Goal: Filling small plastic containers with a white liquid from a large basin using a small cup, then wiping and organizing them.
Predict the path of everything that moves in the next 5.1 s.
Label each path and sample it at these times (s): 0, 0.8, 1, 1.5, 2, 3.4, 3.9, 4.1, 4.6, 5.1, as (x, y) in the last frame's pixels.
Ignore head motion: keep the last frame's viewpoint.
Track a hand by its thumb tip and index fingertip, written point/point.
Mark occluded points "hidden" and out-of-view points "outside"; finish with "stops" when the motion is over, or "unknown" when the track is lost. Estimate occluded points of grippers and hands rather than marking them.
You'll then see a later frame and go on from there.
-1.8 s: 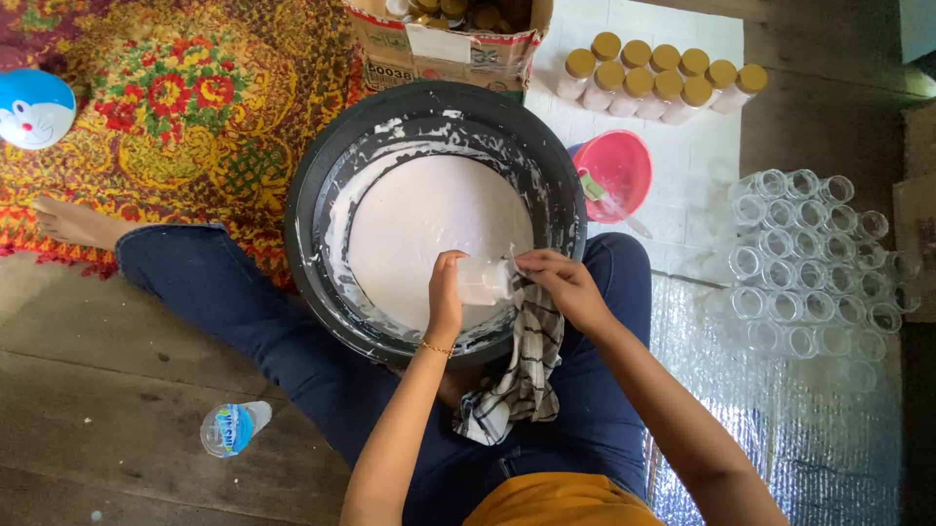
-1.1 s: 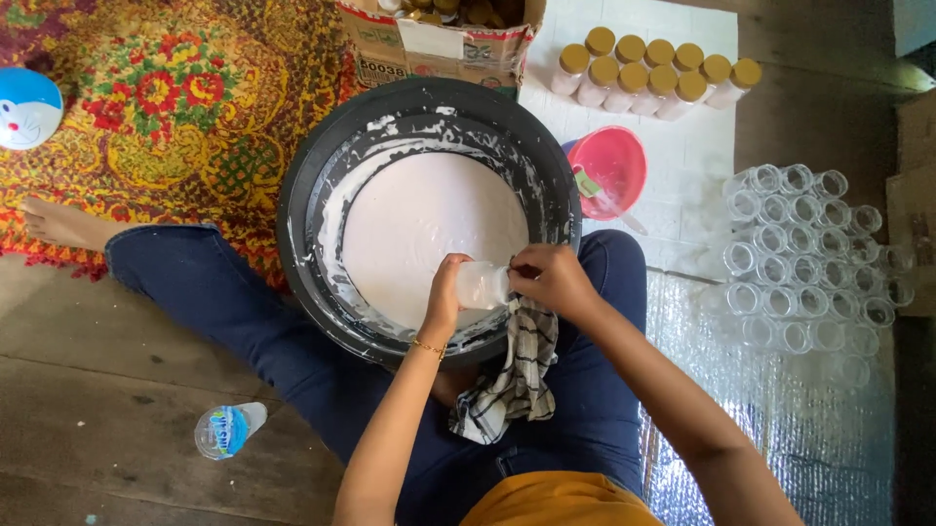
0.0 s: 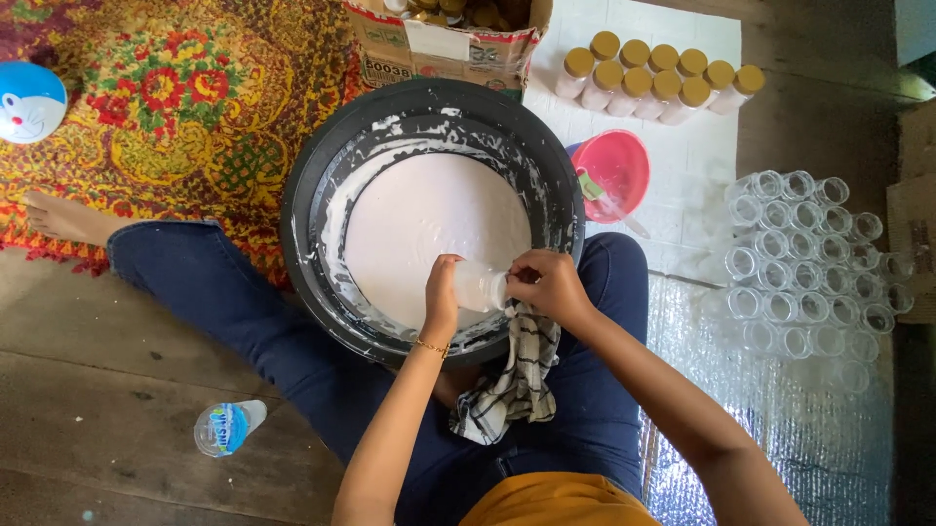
plastic jar of white cream: (682, 107) (682, 107) (682, 107) (682, 107) (682, 107) (682, 107) (669, 115) (667, 122) (653, 114) (519, 316)
gold screw lid: (696, 91) (696, 91) (696, 91) (696, 91) (696, 91) (696, 91) (676, 99) (674, 105) (685, 118) (547, 326)
left hand: (450, 256)/(462, 262) (462, 250)/(460, 254) (468, 253)/(466, 258) stops
right hand: (507, 275)/(513, 272) (496, 288)/(497, 280) (501, 292)/(504, 289) (508, 286)/(503, 287) (502, 283)/(494, 282) (678, 149)/(685, 141) (651, 120)/(670, 103) (653, 119)/(670, 110) (667, 125)/(675, 108) (521, 306)/(524, 287)

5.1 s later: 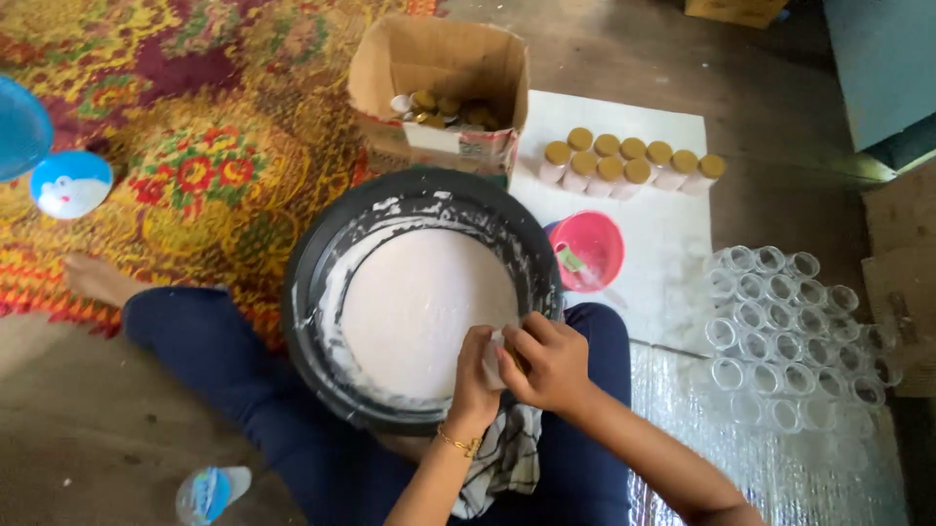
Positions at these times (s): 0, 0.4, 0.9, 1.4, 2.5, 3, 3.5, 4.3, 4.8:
plastic jar of white cream: (500, 361) (474, 350) (444, 358) (422, 336) (488, 351) (481, 349) (483, 353) (486, 354) (479, 350)
gold screw lid: (515, 355) (485, 340) (485, 260) hidden hidden hidden hidden hidden hidden
white inner jar cap: hidden hidden (443, 346) (418, 325) (502, 344) (494, 344) (496, 344) (502, 346) (504, 340)
black and white checked cloth: (500, 456) (500, 456) (500, 456) (500, 456) (516, 424) (512, 427) stops
left hand: (484, 338)/(497, 336) (450, 315)/(472, 333) (421, 329)/(450, 346) (397, 316)/(431, 320) (468, 322)/(478, 330) (461, 321)/(474, 329) (465, 326)/(472, 332) (470, 329)/(473, 336) (456, 325)/(465, 331)
right hand: (499, 348)/(502, 331) (479, 373)/(474, 327) (497, 288)/(485, 270) (554, 235)/(560, 243) (566, 315)/(565, 320) (506, 331)/(498, 319) (501, 328)/(499, 328) (506, 335)/(509, 332) (515, 338)/(518, 331)

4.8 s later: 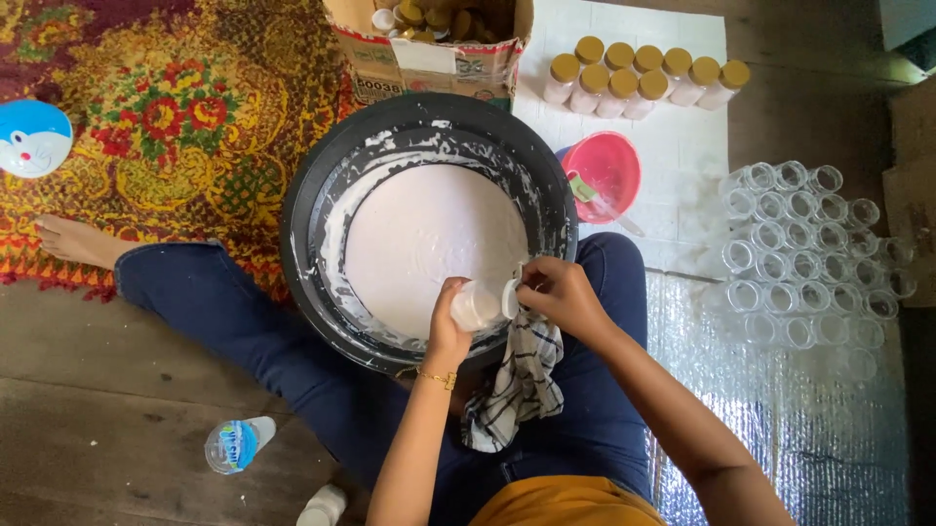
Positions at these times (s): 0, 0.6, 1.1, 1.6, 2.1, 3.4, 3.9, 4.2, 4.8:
plastic jar of white cream: (481, 304) (460, 320) (454, 327) (445, 312) (433, 305) (405, 240) (420, 234) (420, 243) (425, 231)
white inner jar cap: (510, 300) (542, 143) (500, 98) (460, 56) (422, 15) (446, 35) stops
black and white checked cloth: (519, 381) (538, 326) (554, 364) (555, 398) stops
small green spatula: (595, 200) (595, 200) (595, 200) (595, 200) (595, 200) (470, 238) (450, 228) (456, 251) (460, 231)
left hand: (454, 277)/(464, 283) (433, 304)/(457, 297) (427, 312)/(456, 305) (419, 298)/(449, 290) (402, 295)/(429, 287) (379, 240)/(392, 236) (408, 231)/(399, 215) (403, 224)/(397, 215) (417, 224)/(405, 213)
right hand: (520, 291)/(523, 283) (552, 156)/(537, 157) (680, 260)/(671, 272) (785, 296)/(774, 263) (520, 43)/(524, 24) (514, 257)/(502, 251) (487, 242)/(467, 232) (482, 260)/(465, 249) (493, 243)/(469, 229)

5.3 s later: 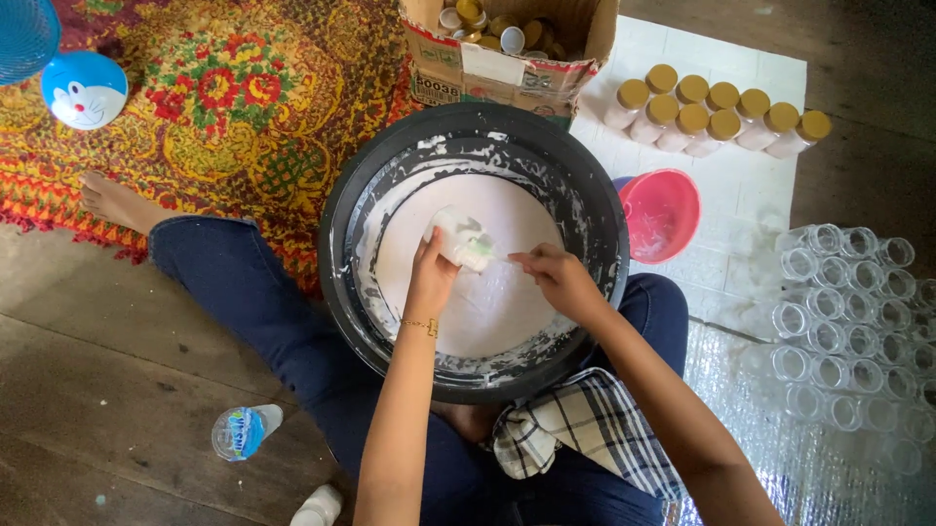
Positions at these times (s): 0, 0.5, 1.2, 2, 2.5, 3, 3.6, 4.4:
plastic jar of white cream: (461, 241) (463, 235) (452, 235) (449, 239) (466, 234) (460, 233) (450, 231) (418, 225)
small green spatula: (494, 254) (503, 241) (505, 263) (493, 267) (496, 235) (506, 256) (507, 239) (550, 275)
left hand: (437, 228)/(441, 216) (462, 236)/(435, 213) (444, 230)/(430, 218) (430, 228)/(436, 215) (465, 241)/(443, 206) (448, 236)/(435, 204) (442, 229)/(426, 204) (404, 228)/(400, 218)
right hand: (528, 267)/(513, 258) (537, 265)/(516, 245) (549, 277)/(529, 270) (527, 292)/(512, 274) (537, 262)/(518, 242) (542, 270)/(526, 255) (548, 266)/(520, 250) (602, 317)/(572, 292)

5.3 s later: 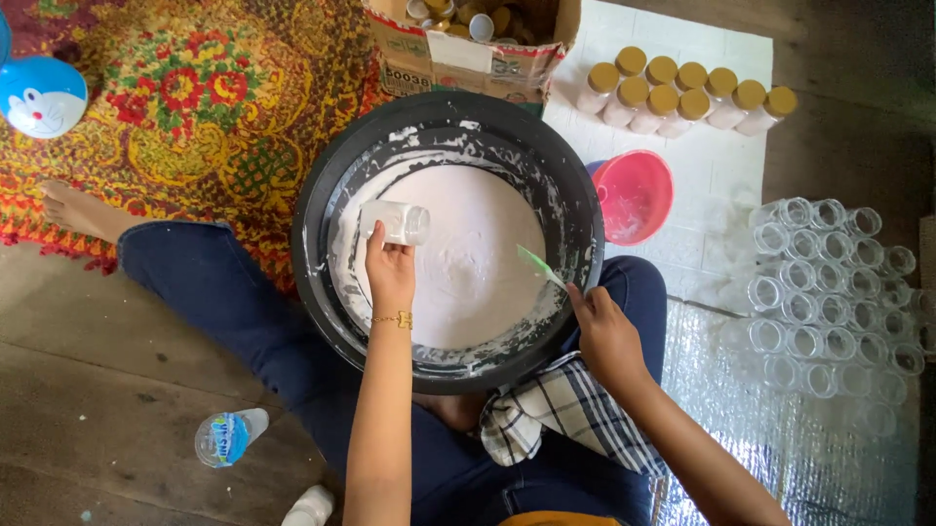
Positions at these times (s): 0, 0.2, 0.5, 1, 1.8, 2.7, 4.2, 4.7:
plastic jar of white cream: (395, 224) (397, 221) (418, 225) (454, 238) (410, 221) (409, 228) (436, 232) (407, 232)
small green spatula: (546, 270) (548, 271) (513, 269) (478, 239) (492, 263) (540, 279) (477, 267) (533, 271)
left hand: (377, 223)/(377, 221) (381, 223)/(382, 222) (402, 218)/(403, 209) (443, 241)/(436, 208) (374, 222)/(400, 199) (382, 225)/(397, 215) (413, 231)/(419, 214) (374, 223)/(400, 208)
right hand: (605, 311)/(569, 286) (609, 314)/(573, 288) (586, 306)/(551, 291) (521, 277)/(494, 248) (534, 298)/(521, 276) (604, 331)/(567, 295) (516, 299)/(499, 276) (595, 322)/(565, 304)

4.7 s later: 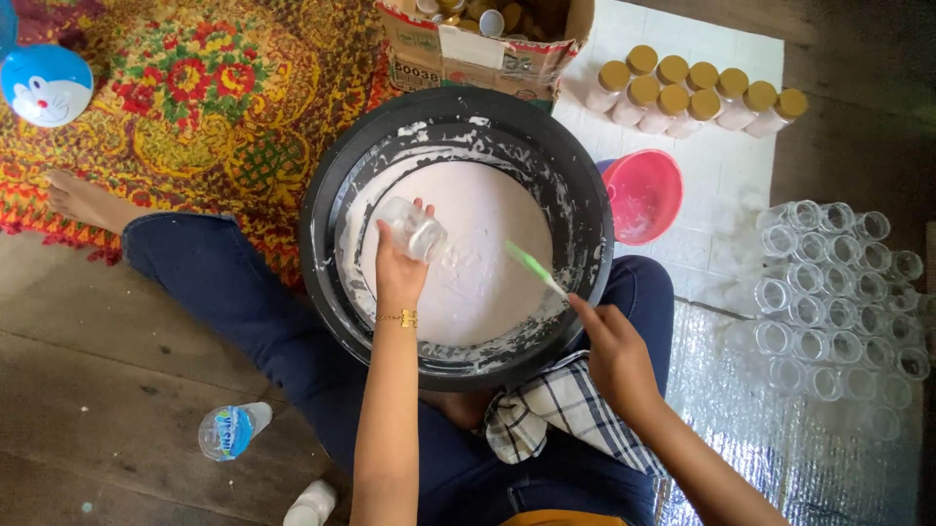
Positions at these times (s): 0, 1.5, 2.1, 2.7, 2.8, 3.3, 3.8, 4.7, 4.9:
plastic jar of white cream: (411, 229) (453, 234) (420, 222) (418, 222) (427, 227) (460, 241) (452, 238) (413, 225) (408, 231)
small green spatula: (538, 270) (466, 256) (493, 258) (541, 295) (531, 284) (478, 243) (494, 258) (514, 262) (537, 283)
left hand: (378, 221)/(404, 205) (438, 234)/(439, 215) (395, 229)/(406, 213) (395, 218)/(411, 215) (408, 220)/(418, 218) (460, 229)/(450, 226) (451, 226)/(437, 225) (391, 214)/(398, 210) (378, 216)/(395, 213)
right hand: (600, 323)/(569, 304) (507, 284)/(493, 269) (531, 294)/(520, 276) (603, 339)/(563, 306) (597, 326)/(557, 295) (539, 262)/(503, 246) (561, 289)/(521, 270) (572, 313)/(553, 278) (596, 334)/(564, 302)

